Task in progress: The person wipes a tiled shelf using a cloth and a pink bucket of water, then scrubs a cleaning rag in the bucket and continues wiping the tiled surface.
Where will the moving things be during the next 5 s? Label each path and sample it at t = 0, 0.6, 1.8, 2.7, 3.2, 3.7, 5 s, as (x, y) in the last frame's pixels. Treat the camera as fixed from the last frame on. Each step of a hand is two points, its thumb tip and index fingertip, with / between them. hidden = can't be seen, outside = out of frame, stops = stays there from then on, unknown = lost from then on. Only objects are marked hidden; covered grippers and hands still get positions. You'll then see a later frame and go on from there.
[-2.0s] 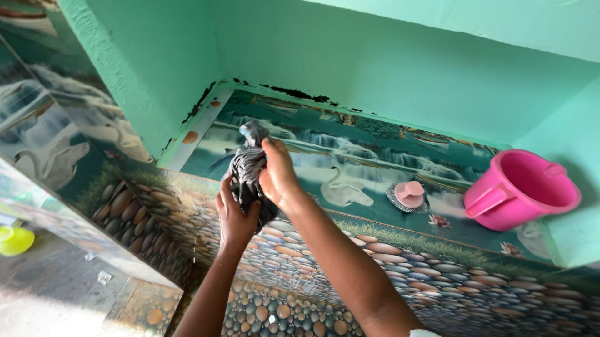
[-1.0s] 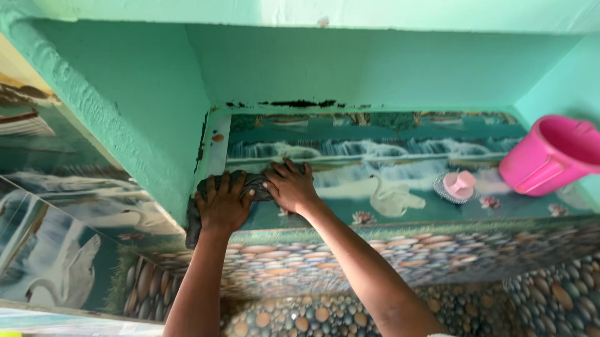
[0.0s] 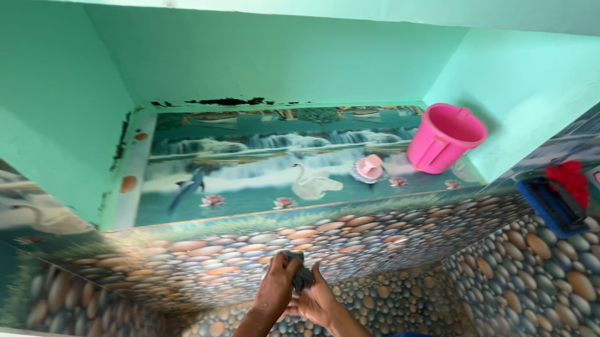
dark grey cloth: (298, 271) (300, 297) (266, 299) (209, 319) (212, 277) (213, 336) (393, 217)
left hand: (291, 280)/(301, 260) (282, 289)/(278, 273) (229, 294)/(235, 266) (216, 334)/(215, 321) (202, 294)/(220, 285) (157, 317)/(188, 315) (384, 205)/(378, 202)
right hand: (317, 266)/(290, 274) (297, 278)/(299, 282) (269, 306)/(253, 306) (198, 307)/(191, 306) (210, 309)/(224, 269) unknown

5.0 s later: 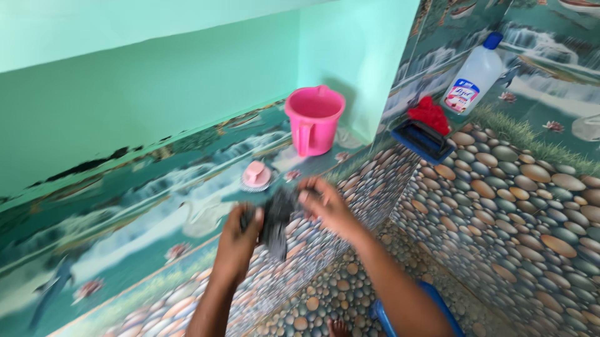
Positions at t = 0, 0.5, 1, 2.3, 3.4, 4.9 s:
dark grey cloth: (277, 220) (329, 91) hidden hidden (331, 87) hidden
left hand: (261, 213)/(258, 210) (314, 88)/(315, 84) (304, 147)/(304, 148) (307, 142)/(307, 138) (339, 105)/(327, 103) (318, 146)/(312, 141)
right hand: (302, 195)/(300, 189) (342, 98)/(332, 83) (311, 145)/(309, 146) (319, 155)/(315, 152) (340, 69)/(336, 67) (329, 143)/(328, 141)

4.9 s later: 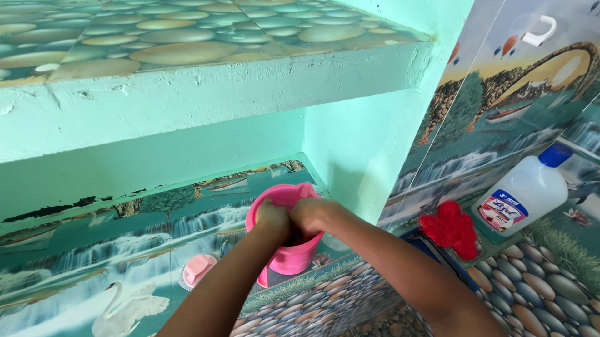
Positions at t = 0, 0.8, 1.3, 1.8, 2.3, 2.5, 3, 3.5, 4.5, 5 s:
dark grey cloth: hidden (291, 191) (286, 203) (282, 194) (298, 207) (294, 197) (298, 191) (303, 215) (291, 199) outside
left hand: (287, 236)/(283, 226) (304, 191)/(279, 152) (266, 195)/(265, 178) (271, 180)/(264, 158) (292, 220)/(281, 152) (288, 206)/(273, 154) (275, 180)/(280, 170) (280, 206)/(299, 180) (272, 222)/(279, 165) outside
right hand: (302, 234)/(304, 229) (287, 172)/(300, 156) (310, 207)/(316, 176) (283, 212)/(287, 168) (296, 209)/(288, 167) (293, 196)/(295, 168) (282, 212)/(300, 174) (288, 217)/(294, 214) (285, 226)/(277, 205) outside

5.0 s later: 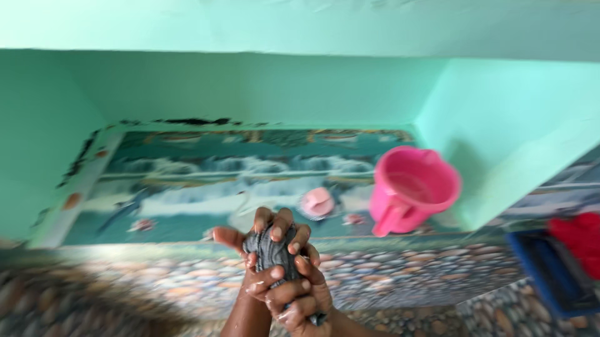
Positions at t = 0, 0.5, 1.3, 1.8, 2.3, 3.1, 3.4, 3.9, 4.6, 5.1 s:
dark grey cloth: (276, 255) outside (171, 326) (201, 330) (217, 325) (137, 321) (92, 315) (65, 263) (177, 195) (169, 159)
left hand: (224, 225)/(270, 235) (125, 294)/(128, 334) (140, 297)/(159, 311) (226, 275)/(217, 305) (245, 279)/(236, 301) (115, 298)/(139, 283) (67, 324)/(61, 300) outside (155, 216)/(140, 199) (175, 167)/(158, 148)
right hand: (299, 265)/(257, 265) outside (154, 325)/(161, 314) outside outside (152, 302)/(160, 276) (148, 278)/(150, 261) (181, 201)/(171, 185) (216, 197)/(212, 177) (179, 158)/(189, 141)

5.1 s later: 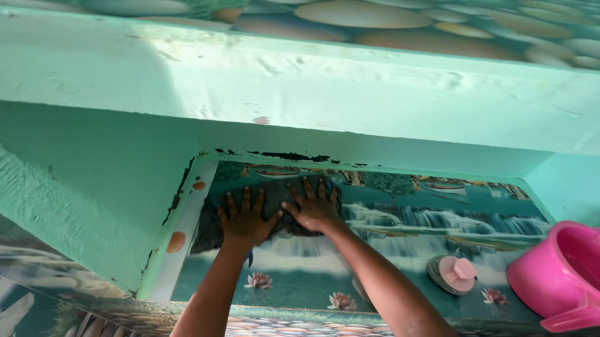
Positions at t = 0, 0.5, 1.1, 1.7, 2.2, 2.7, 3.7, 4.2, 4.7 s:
dark grey cloth: (272, 206) (270, 210) (272, 267) (242, 218) (217, 224) (211, 278) (344, 284) (344, 312) (301, 247)
left hand: (281, 216)/(261, 192) (273, 220)/(257, 197) (267, 296)/(247, 262) (251, 229)/(227, 216) (222, 245)/(192, 232) (211, 326)/(190, 312) outside/(337, 291) outside/(327, 328) (245, 243)/(238, 228)
right hand: (283, 206)/(290, 186) (280, 208)/(288, 188) (284, 281)/(287, 250) (236, 200)/(227, 182) (197, 205)/(198, 183) (193, 293)/(185, 267) (360, 296)/(357, 263) outside/(359, 308) (329, 225)/(338, 198)

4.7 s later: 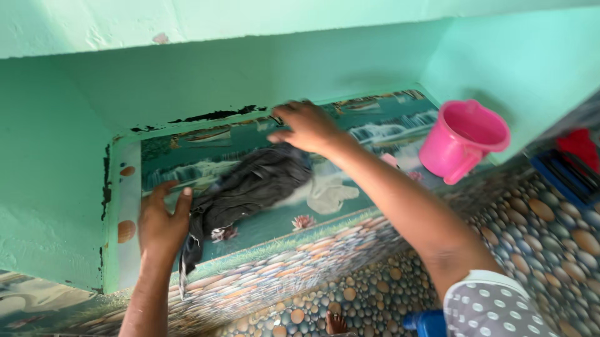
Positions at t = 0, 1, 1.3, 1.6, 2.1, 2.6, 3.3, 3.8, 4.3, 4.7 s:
dark grey cloth: (251, 192) (304, 133) (329, 136) (335, 149) (341, 153) (335, 144) stops
round pink scrub brush: (390, 162) (390, 162) (390, 162) (390, 162) (390, 174) (375, 223) (446, 258) outside (588, 141) (587, 145)
left hand: (195, 193)/(182, 183) (334, 133)/(313, 120) (350, 145)/(336, 130) (351, 162)/(339, 146) (374, 176)/(371, 160) (365, 226)/(357, 208) (432, 256)/(424, 238) outside (584, 161)/(579, 147) (576, 161)/(575, 144)
right hand: (270, 152)/(270, 126) (327, 124)/(319, 111) (351, 134)/(344, 120) (357, 152)/(349, 136) (387, 183)/(385, 164) (388, 232)/(385, 223) (446, 260)/(446, 255) outside (587, 147)/(599, 131) (592, 156)/outside

